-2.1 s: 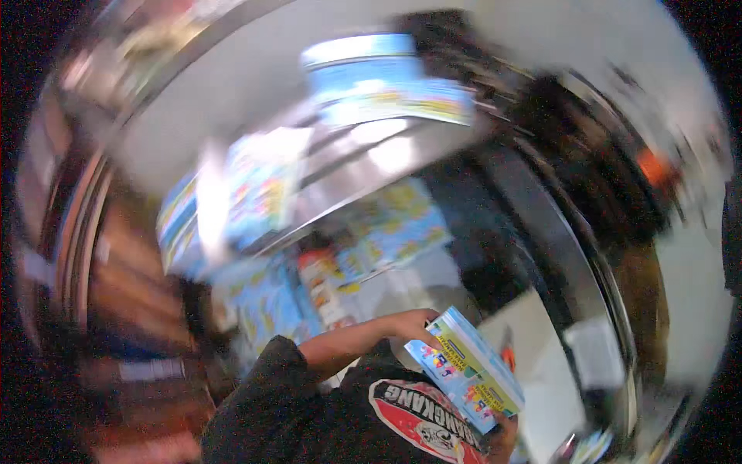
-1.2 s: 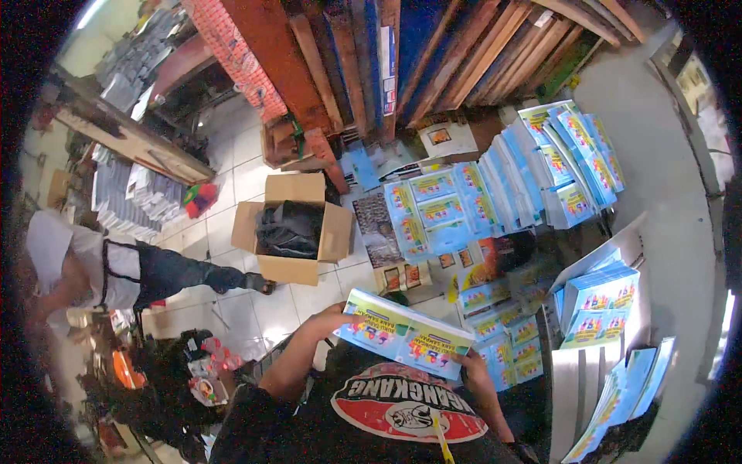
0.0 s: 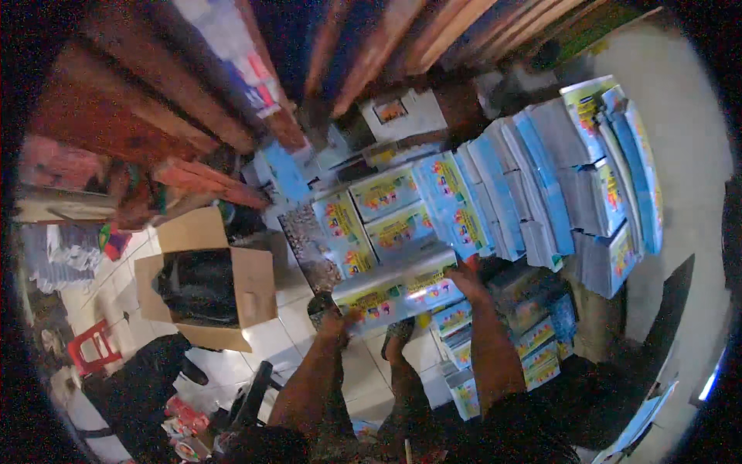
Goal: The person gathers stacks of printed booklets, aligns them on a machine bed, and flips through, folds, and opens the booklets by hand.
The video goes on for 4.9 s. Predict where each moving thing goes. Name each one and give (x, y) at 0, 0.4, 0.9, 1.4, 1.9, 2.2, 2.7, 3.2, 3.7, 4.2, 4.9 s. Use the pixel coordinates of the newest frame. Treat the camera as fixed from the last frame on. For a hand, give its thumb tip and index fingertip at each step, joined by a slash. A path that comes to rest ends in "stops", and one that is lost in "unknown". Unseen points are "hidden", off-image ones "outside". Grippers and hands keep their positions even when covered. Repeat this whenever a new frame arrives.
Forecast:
stack of blue printed booklets: (397, 290) (388, 282) (387, 279) (383, 276) (396, 273) (396, 273) (396, 273) hidden hidden hidden hidden
stack of blue printed booklets: (629, 409) (629, 409) (629, 409) (629, 409) (629, 409) (629, 409) (629, 409) (629, 409) (629, 409) (629, 409) (623, 268)
left hand: (356, 305)/(352, 301) (350, 297)/(343, 294) (347, 296)/(344, 292) (348, 300)/(344, 286) (307, 354)/(293, 342) (317, 460)/(303, 456) outside outside outside outside (666, 291)/(663, 262)
right hand: (444, 273)/(452, 261) (432, 259)/(434, 245) (439, 304)/(440, 298) (416, 348)/(414, 344) (425, 371)/(424, 367) (424, 348)/(419, 338) (391, 376)/(395, 364) outside/(320, 460) outside outside (614, 422)/(611, 421)

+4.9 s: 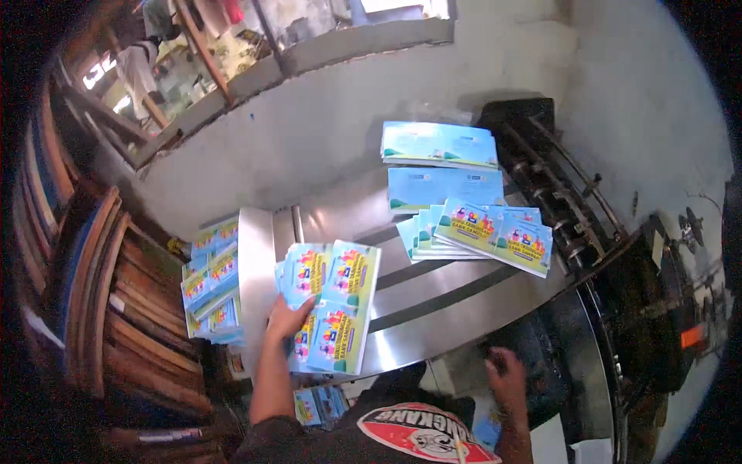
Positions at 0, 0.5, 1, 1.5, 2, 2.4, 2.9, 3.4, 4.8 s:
stack of blue printed booklets: (330, 307) (357, 307) (361, 299) (389, 317) (377, 313) (389, 325) (389, 335) (389, 332) (376, 336)
left hand: (316, 302)/(296, 292) (339, 297)/(302, 302) (361, 316)/(334, 286) (343, 340)/(342, 295) (332, 339)/(296, 300) (338, 347)/(311, 318) (329, 358)/(309, 335) (335, 337)/(320, 318) (426, 338)/(418, 294)
right hand: (487, 364)/(495, 352) (382, 347)/(389, 302) (391, 331)/(402, 278) (427, 327)/(431, 276) (423, 330)/(441, 270) (436, 340)/(454, 277) (450, 340)/(442, 318) (443, 338)/(448, 298) (435, 330)/(431, 308)

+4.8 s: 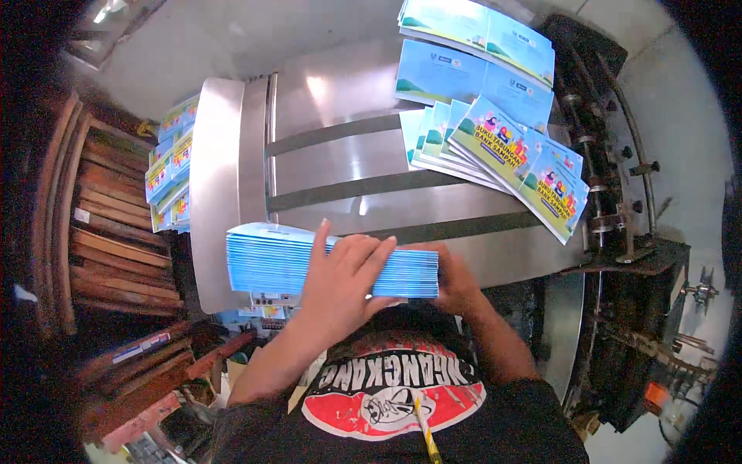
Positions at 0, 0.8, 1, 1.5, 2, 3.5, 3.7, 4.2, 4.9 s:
stack of blue printed booklets: (330, 263) (328, 264) (335, 260) (332, 262) (328, 265) (294, 295) (291, 291) (287, 286) (286, 284)
left hand: (393, 301)/(392, 235) (400, 303)/(403, 249) (334, 287)/(314, 218) (324, 282)/(310, 218) (311, 285)/(301, 222) (281, 320)/(271, 277) stops
right hand: (409, 287)/(409, 252) (405, 284)/(407, 253) (400, 281)/(404, 242) (389, 289)/(398, 242) (389, 298)/(393, 258) (325, 309)/(316, 257) (318, 293)/(311, 277) (307, 317)/(305, 275) (310, 318)/(304, 281)

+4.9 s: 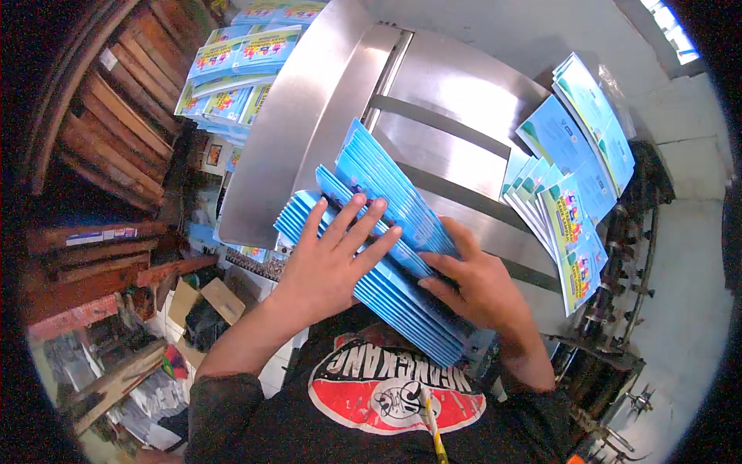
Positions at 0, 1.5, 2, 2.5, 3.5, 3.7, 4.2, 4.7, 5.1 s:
stack of blue printed booklets: (377, 246) (385, 237) (389, 248) (388, 239) (461, 205) (457, 187) stops
thin bunch of blue printed booklets: hidden hidden hidden hidden (129, 256) (136, 228) (148, 229) (155, 201) (152, 192)
few blue printed booklets: (243, 52) (243, 52) (243, 52) (243, 52) (243, 52) (243, 52) (230, 63) (235, 59) (235, 58)
left hand: (363, 286)/(396, 230) (345, 297)/(372, 249) (353, 295)/(390, 249) (347, 296)/(379, 253) (122, 265)/(123, 260) (127, 232)/(127, 231) (145, 234)/(145, 232) (154, 205)/(153, 205) (152, 198)/(151, 197)
right hand: (423, 299)/(428, 257) (409, 305)/(400, 276) (398, 331)/(401, 292) (401, 324)/(402, 261) (421, 196)/(429, 118) (181, 100)/(186, 59) (198, 91)/(197, 63) stops

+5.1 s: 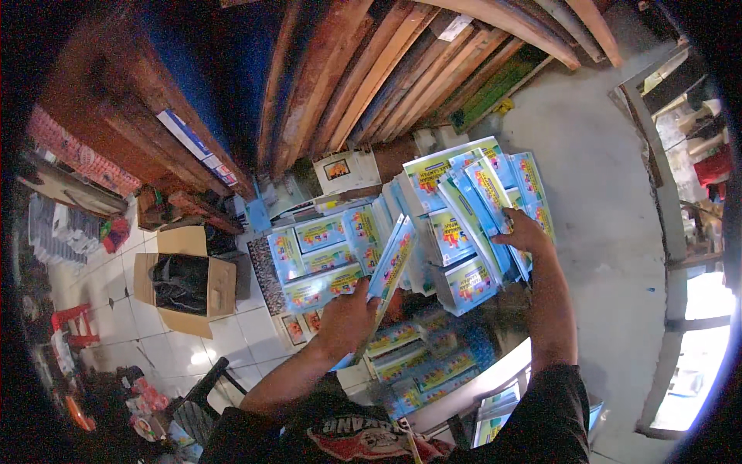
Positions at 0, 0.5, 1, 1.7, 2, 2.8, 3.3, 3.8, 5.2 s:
stack of blue printed booklets: (496, 415) (496, 415) (496, 415) (476, 419) (475, 401) (464, 412) (468, 406) (466, 404) (444, 429)
thin bunch of blue printed booklets: (380, 288) (391, 295) (651, 311) hidden hidden hidden hidden hidden hidden
few blue printed booklets: (499, 206) (497, 204) (597, 182) hidden hidden hidden hidden hidden hidden
left hand: (379, 301)/(367, 282) (385, 305)/(370, 283) (629, 362)/(618, 324) outside (540, 452)/(551, 425) outside/(546, 447) outside/(525, 461) outside/(534, 452) (512, 457)/(508, 434)
right hand: (495, 243)/(506, 209) (504, 237)/(510, 207) (609, 348)/(631, 309) outside outside outside outside outside outside

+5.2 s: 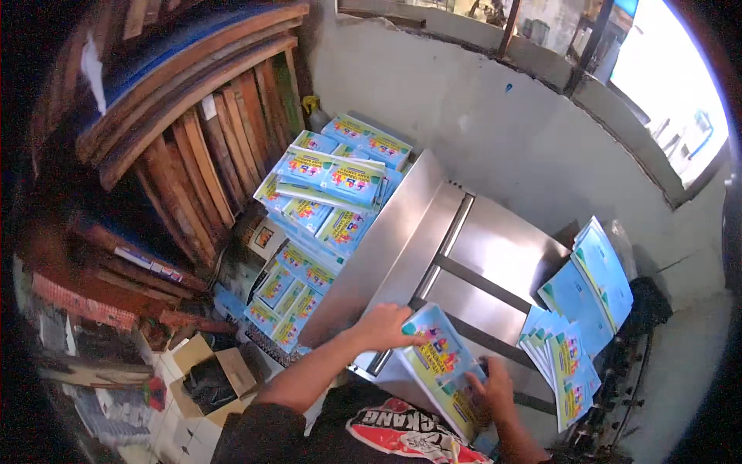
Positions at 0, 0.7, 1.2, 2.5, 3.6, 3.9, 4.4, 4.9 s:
stack of blue printed booklets: (446, 369) (476, 394) (459, 404) (463, 380) (449, 404) (453, 409) (502, 326) (492, 207)
left hand: (425, 342)/(407, 320) (452, 408)/(482, 391) (435, 414)/(463, 402) (477, 383)/(454, 358) (411, 417)/(420, 407) (393, 418)/(394, 383) (448, 306)/(440, 280) (455, 173)/(444, 163)
right hand: (472, 375)/(484, 362) (480, 415)/(495, 390) (468, 419)/(475, 392) (457, 397)/(480, 376) (503, 417)/(529, 396) (505, 424)/(534, 398) (545, 354)/(551, 339) (537, 237)/(546, 237)

